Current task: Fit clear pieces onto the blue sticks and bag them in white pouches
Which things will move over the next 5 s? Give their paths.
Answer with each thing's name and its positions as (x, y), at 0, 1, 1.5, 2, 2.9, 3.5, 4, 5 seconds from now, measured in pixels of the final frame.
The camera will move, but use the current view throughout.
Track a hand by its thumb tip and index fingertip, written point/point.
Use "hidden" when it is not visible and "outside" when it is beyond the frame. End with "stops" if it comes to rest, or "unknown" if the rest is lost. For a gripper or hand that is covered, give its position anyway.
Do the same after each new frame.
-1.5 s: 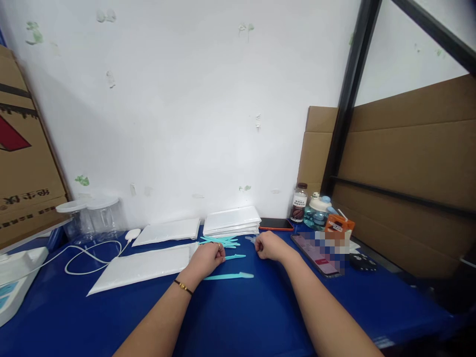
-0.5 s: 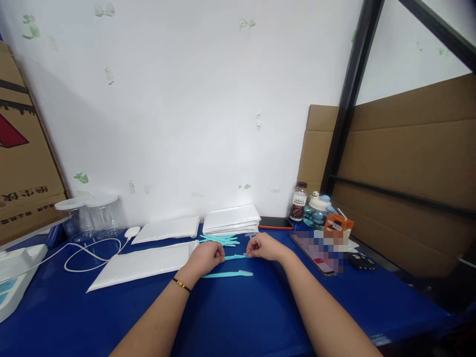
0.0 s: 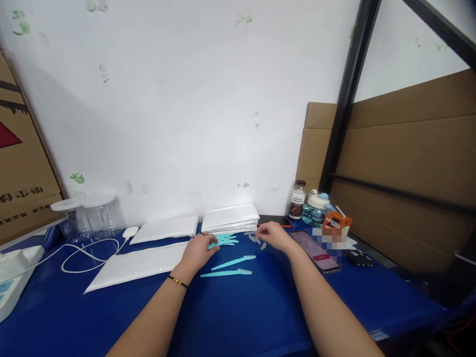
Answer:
blue stick: (218, 243) (221, 235) (227, 236) (225, 242) (232, 262) (232, 262) (232, 262) hidden
blue stick: hidden hidden hidden hidden (220, 239) (222, 237) (226, 242) (237, 262)
clear plastic cap: (257, 233) (247, 230) (244, 230) (237, 237) hidden hidden hidden hidden
clear plastic cap: hidden hidden hidden hidden (256, 238) (240, 235) (238, 241) hidden
left hand: (218, 250)/(217, 246) (220, 237)/(218, 245) (221, 238)/(221, 251) (224, 241)/(224, 255) (213, 242)/(213, 247) (214, 240)/(215, 244) (218, 244)/(219, 249) (217, 249)/(216, 254)
right hand: (259, 240)/(255, 241) (251, 231)/(248, 231) (247, 230)/(243, 230) (240, 238)/(236, 239) (260, 242)/(259, 243) (245, 239)/(242, 240) (241, 245)/(239, 246) (244, 248)/(243, 247)

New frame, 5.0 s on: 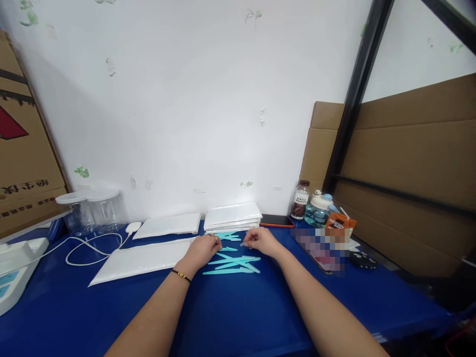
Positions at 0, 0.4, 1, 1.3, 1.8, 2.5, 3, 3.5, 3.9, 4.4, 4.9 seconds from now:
blue stick: (222, 249) (222, 249) (230, 255) (231, 253) (231, 253) hidden hidden hidden hidden hidden hidden
blue stick: hidden hidden hidden (221, 236) (224, 237) (226, 237) (230, 252) hidden hidden hidden hidden
clear plastic cap: hidden hidden hidden (261, 231) (249, 242) (246, 236) hidden hidden hidden hidden hidden
clear plastic cap: hidden hidden hidden hidden hidden hidden (259, 233) (249, 241) (244, 242) (242, 247) hidden
left hand: (220, 246)/(218, 251) (216, 249)/(219, 251) (227, 250)/(229, 249) (218, 241)/(224, 236) (221, 241)/(220, 246) (222, 243)/(222, 245) (217, 241)/(217, 246) (220, 246)/(220, 246) (220, 243)/(220, 248) (223, 246)/(225, 249) (220, 243)/(220, 239)
right hand: (246, 246)/(245, 245) (248, 250)/(245, 248) (248, 247)/(245, 245) (266, 232)/(262, 232) (255, 244)/(252, 244) (252, 239)/(248, 238) (262, 235)/(261, 236) (254, 241)/(253, 244) (249, 242)/(247, 244) (248, 242)/(244, 244) (251, 240)/(249, 242)

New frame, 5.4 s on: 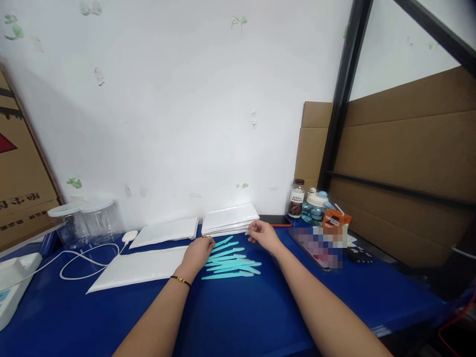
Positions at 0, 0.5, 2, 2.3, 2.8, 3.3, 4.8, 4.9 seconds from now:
blue stick: (219, 243) (225, 235) (229, 254) hidden hidden hidden hidden hidden
bunch of blue sticks: (232, 265) (232, 265) (232, 265) (232, 265) (232, 265) (232, 265) (245, 233) (244, 235)
clear plastic cap: hidden hidden (250, 239) (244, 234) (242, 234) (238, 240) hidden hidden
left hand: (213, 243)/(213, 249) (216, 237)/(217, 242) (217, 246)/(217, 249) (215, 243)/(215, 246) (216, 241)/(216, 245) (221, 246)/(221, 248) (243, 242)/(245, 227) (246, 245)/(247, 233)
right hand: (250, 233)/(249, 230) (246, 225)/(247, 231) (254, 239)/(254, 240) (246, 236)/(244, 234) (244, 231)/(244, 235) (240, 242)/(239, 244) (245, 220)/(243, 207) (243, 221)/(240, 213)

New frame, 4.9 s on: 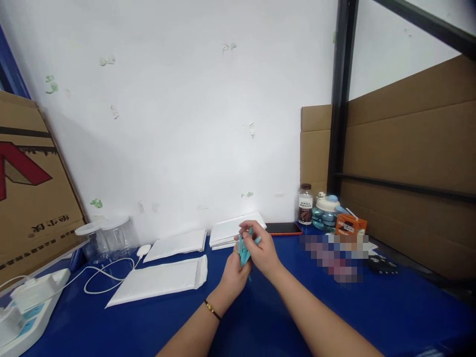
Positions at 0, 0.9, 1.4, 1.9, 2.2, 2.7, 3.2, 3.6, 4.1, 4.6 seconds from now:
white padded pouch: (158, 280) (158, 280) (158, 281) (197, 250) (194, 250) (175, 256) (191, 248) (190, 250) (184, 252) (180, 270)
bunch of blue sticks: (246, 248) (245, 263) (256, 248) (270, 222) (237, 195) (205, 202) (209, 206) (212, 204) hidden hidden
right hand: (245, 233)/(242, 225) (235, 258)/(231, 266) (245, 241)/(246, 243) (264, 208)/(257, 219) (227, 183)/(225, 196) (193, 197)/(194, 208) (194, 212)/(197, 214) (192, 211)/(198, 212) (193, 207)/(196, 207) (222, 231)/(218, 229)

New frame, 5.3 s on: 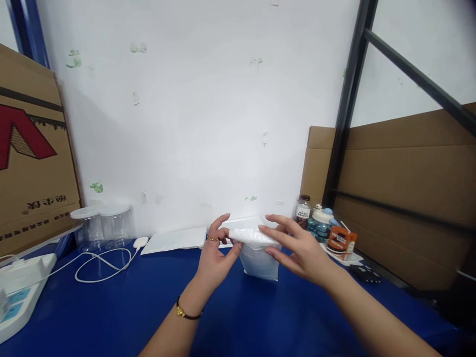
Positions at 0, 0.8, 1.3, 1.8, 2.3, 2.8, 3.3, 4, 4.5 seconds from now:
white padded pouch: (257, 248) (269, 269) (235, 210) (233, 226) (239, 222) stops
white padded pouch: (175, 239) (175, 239) (175, 239) (176, 240) (173, 237) (196, 237) (198, 233) (175, 230) (178, 234)
bunch of blue sticks: hidden hidden hidden hidden hidden hidden (231, 266) (238, 251) (246, 276)
left hand: (239, 243)/(228, 217) (260, 274)/(270, 269) (202, 222)/(207, 222) (168, 238)/(163, 238) (164, 243)/(161, 248) (176, 228)/(187, 220) (199, 224)/(202, 214) (168, 222)/(179, 214) (165, 227)/(175, 219)
right hand: (273, 248)/(261, 229) (284, 275)/(275, 273) (261, 197)/(260, 200) (237, 219)/(239, 214) (198, 237)/(198, 237) (226, 231)/(224, 231) (237, 249)/(227, 252) (252, 241)/(254, 251) (256, 254)/(260, 260)

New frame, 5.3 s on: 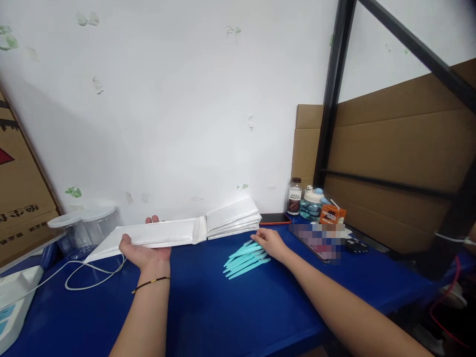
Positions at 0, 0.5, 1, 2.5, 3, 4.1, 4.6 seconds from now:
white padded pouch: (149, 237) (168, 239) hidden (150, 255) stops
blue stick: (242, 248) (242, 249) (241, 250) (226, 240) stops
blue stick: hidden hidden hidden (237, 254) (221, 242) stops
blue stick: hidden hidden hidden hidden hidden (239, 262) (236, 252)
clear plastic cap: hidden hidden hidden (250, 248) (257, 237) hidden hidden
left hand: (129, 234)/(140, 224) (165, 230)/(160, 226) unknown
right hand: (253, 236)/(260, 243) (255, 235)/(256, 241) (252, 240)/(250, 239) (251, 250)/(252, 248) (255, 237)/(257, 236) (254, 242)/(255, 241) (249, 250)/(250, 248)

